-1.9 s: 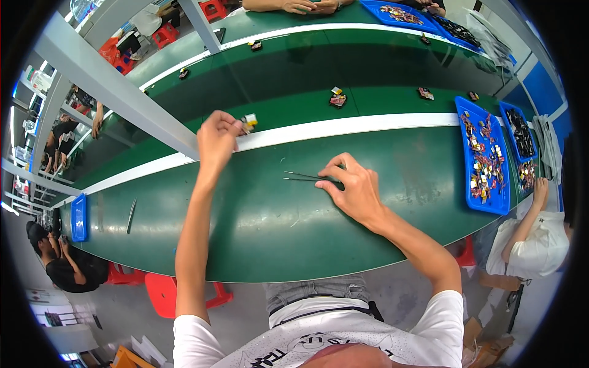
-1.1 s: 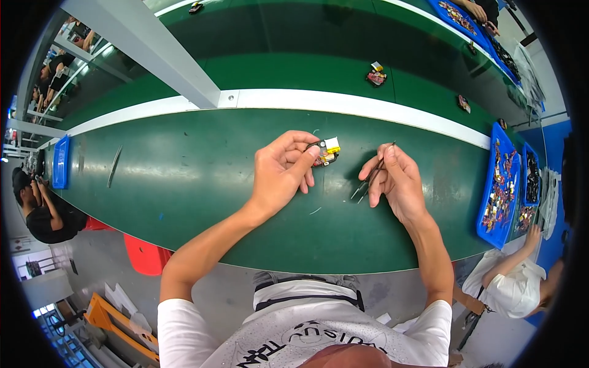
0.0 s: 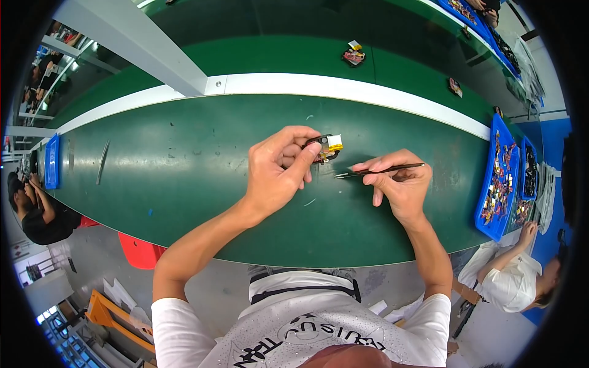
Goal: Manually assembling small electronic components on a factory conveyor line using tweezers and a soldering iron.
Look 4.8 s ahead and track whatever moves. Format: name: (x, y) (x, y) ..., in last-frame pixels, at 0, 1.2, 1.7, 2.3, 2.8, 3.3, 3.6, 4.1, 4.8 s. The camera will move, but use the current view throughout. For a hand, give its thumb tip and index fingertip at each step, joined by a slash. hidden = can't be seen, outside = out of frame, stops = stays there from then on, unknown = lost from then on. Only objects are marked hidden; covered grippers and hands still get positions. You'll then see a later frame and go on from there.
black tweezers: (379, 170) (375, 167) (374, 163) (373, 160) (373, 160) (372, 159) (372, 158) (370, 159) (378, 173)
right hand: (364, 175)/(373, 169) (354, 168)/(365, 162) (356, 166)/(365, 161) (359, 163)/(364, 158) (359, 162)/(364, 156) (359, 160)/(364, 156) (359, 162)/(363, 157) (356, 162)/(361, 156) (356, 174)/(364, 171)

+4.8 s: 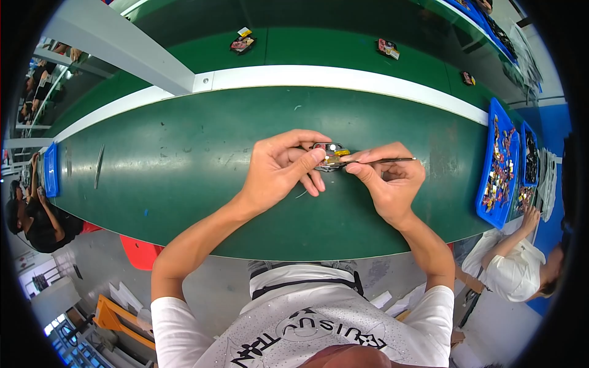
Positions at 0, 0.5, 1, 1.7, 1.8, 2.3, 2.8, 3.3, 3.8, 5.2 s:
black tweezers: (373, 161) (371, 165) (368, 163) (366, 170) (366, 170) (366, 172) (366, 179) (369, 172) (368, 173) (378, 153)
small black electronic module with silver-yellow battery: (331, 156) (332, 155) (331, 153) (332, 153) (331, 153) (332, 155) (331, 156) (334, 147) (332, 145) (242, 29)
left hand: (319, 150)/(328, 141) (320, 152)/(328, 138) (317, 149)/(324, 137) (319, 151)/(326, 138) (320, 151)/(327, 138) (321, 152)/(328, 140) (325, 154)/(328, 144) (328, 144)/(329, 135) (330, 144)/(329, 134) (246, 28)/(241, 23)
right hand: (349, 163)/(357, 160) (347, 166)/(358, 162) (347, 164)/(358, 158) (343, 170)/(356, 166) (343, 171)/(356, 165) (344, 172)/(356, 166) (341, 175)/(346, 177) (348, 169)/(354, 170) (347, 169)/(353, 169) (355, 150)/(368, 145)

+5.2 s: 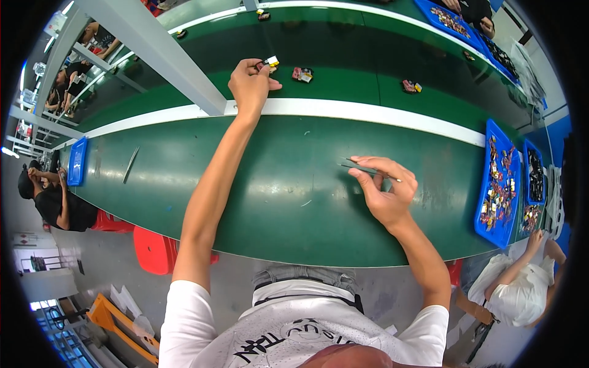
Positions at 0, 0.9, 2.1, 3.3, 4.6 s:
black tweezers: (371, 171) (362, 171) (371, 165) (383, 140) (380, 145)
small black electronic module with silver-yellow battery: (266, 66) (245, 68) (245, 68) (245, 68) hidden
small black electronic module with silver-yellow battery: (302, 75) (293, 74) (328, 150) stops
small black electronic module with silver-yellow battery: hidden hidden (180, 89) (282, 169) (282, 169)
left hand: (269, 66)/(265, 61) (287, 68)/(286, 68) (175, 85)/(174, 91) (279, 153)/(274, 132) (523, 72)/(528, 45)
right hand: (352, 169)/(362, 164) (345, 171)/(352, 165) (354, 166)/(363, 160) (376, 138)/(380, 137) (370, 145)/(368, 139)

